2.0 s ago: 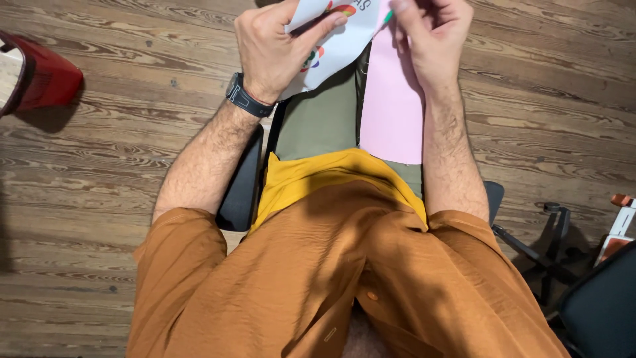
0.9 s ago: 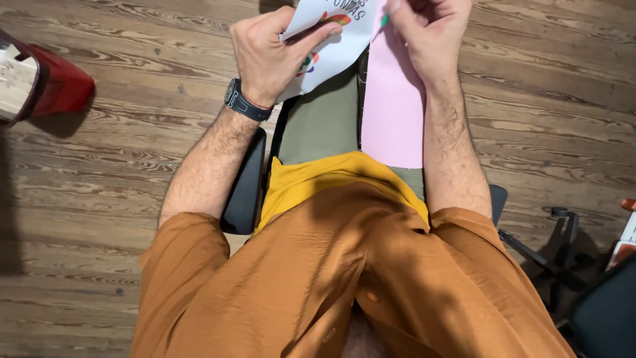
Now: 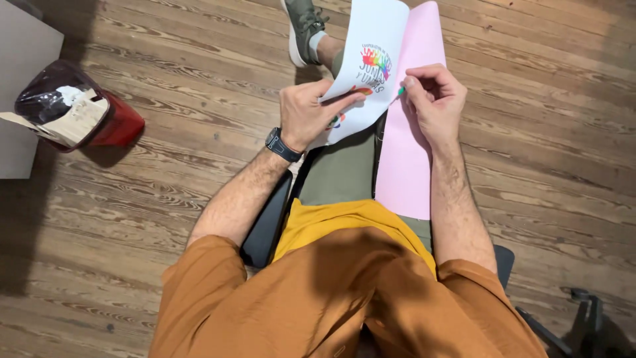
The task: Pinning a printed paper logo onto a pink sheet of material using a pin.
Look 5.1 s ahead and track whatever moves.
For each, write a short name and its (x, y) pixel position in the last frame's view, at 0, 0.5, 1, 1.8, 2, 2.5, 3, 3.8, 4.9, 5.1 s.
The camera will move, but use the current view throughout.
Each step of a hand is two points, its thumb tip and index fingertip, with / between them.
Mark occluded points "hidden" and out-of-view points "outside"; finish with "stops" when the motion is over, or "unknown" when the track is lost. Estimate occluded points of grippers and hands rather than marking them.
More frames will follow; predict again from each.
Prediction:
white sheet with rainbow logo: (366, 75) (359, 80) (353, 79) (351, 83) (370, 86) (368, 94) (367, 96) stops
pink sheet of material: (409, 124) (402, 128) (400, 128) (401, 133) (412, 138) (408, 142) (407, 146) stops
green-handled pin tool: (401, 92) (395, 94) (380, 99) (389, 98) (415, 97) (406, 98) (402, 102) (400, 102) (403, 95) (405, 94)
left hand: (357, 98)/(344, 90) (350, 98)/(334, 97) (348, 95)/(333, 92) (346, 95)/(334, 84) (361, 102)/(342, 86) (375, 95)/(360, 90) (372, 90)/(352, 92) stops
right hand: (406, 83)/(411, 75) (399, 82)/(404, 77) (384, 89)/(386, 82) (394, 90)/(396, 82) (422, 87)/(424, 81) (411, 88)/(415, 81) (406, 91)/(410, 83) (408, 90)/(412, 89) (412, 84)/(415, 82) (415, 85)/(417, 81)

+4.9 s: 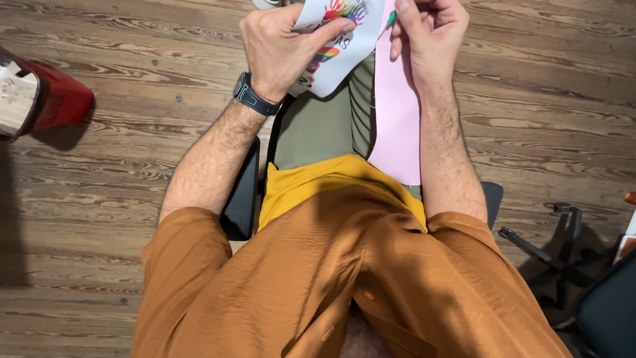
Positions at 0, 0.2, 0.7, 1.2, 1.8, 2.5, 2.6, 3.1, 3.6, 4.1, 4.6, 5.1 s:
green-handled pin tool: (391, 20) (393, 19) (382, 34) (391, 9) (382, 20) (376, 32) (378, 31) (385, 10) (391, 14) (388, 1) (383, 9) (388, 3)
left hand: (345, 18)/(323, 12) (346, 20)/(320, 17) (345, 20)/(321, 15) (342, 22)/(320, 15) (328, 12)/(311, 32) (322, 13)/(308, 32) (323, 11)/(307, 26) (328, 16)/(312, 22) (325, 13)/(306, 24) (319, 15)/(299, 41) (310, 20)/(294, 49) (308, 19)/(294, 46)
right hand: (402, 4)/outside (405, 4)/outside (387, 17)/(392, 11) outside (387, 4)/outside (380, 13)/(387, 7) (383, 12)/(389, 7) outside outside outside outside outside

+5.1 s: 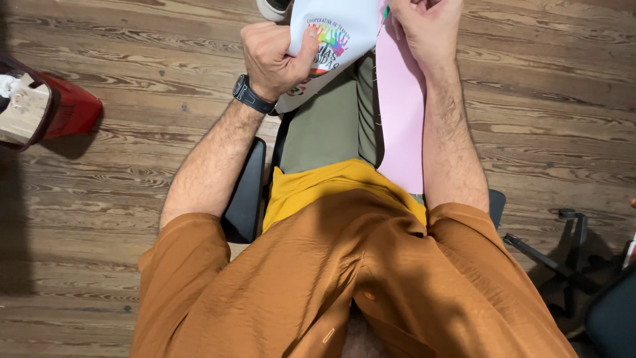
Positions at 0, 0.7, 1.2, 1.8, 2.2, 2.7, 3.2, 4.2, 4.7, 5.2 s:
white sheet with rainbow logo: (333, 44) (334, 40) (332, 40) (330, 36) (332, 32) (332, 31) (329, 31) (329, 27) (335, 27) (345, 28)
green-handled pin tool: (386, 13) (385, 15) (379, 26) (387, 12) (392, 10) (385, 17) (392, 5) (391, 6) (403, 14) outside
left hand: (309, 27)/(296, 54) (311, 25)/(291, 54) (311, 20)/(292, 48) (310, 17)/(289, 46) (310, 16)/(289, 43) (310, 16)/(285, 44) (306, 15)/(284, 43) (305, 14)/(281, 43) (316, 20)/(299, 21) (365, 18)/(345, 3)
right hand: outside/(401, 4) outside/(402, 8) (381, 11)/(387, 5) outside outside (389, 0)/outside outside outside outside outside

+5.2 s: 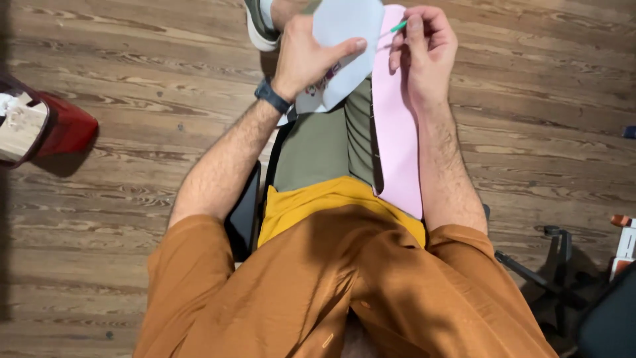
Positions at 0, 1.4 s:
white sheet with rainbow logo: (341, 52) (337, 68)
green-handled pin tool: (399, 27) (366, 56)
left hand: (359, 43)/(341, 30) (342, 49)/(327, 50)
right hand: (414, 19)/(407, 15) (369, 45)/(368, 35)

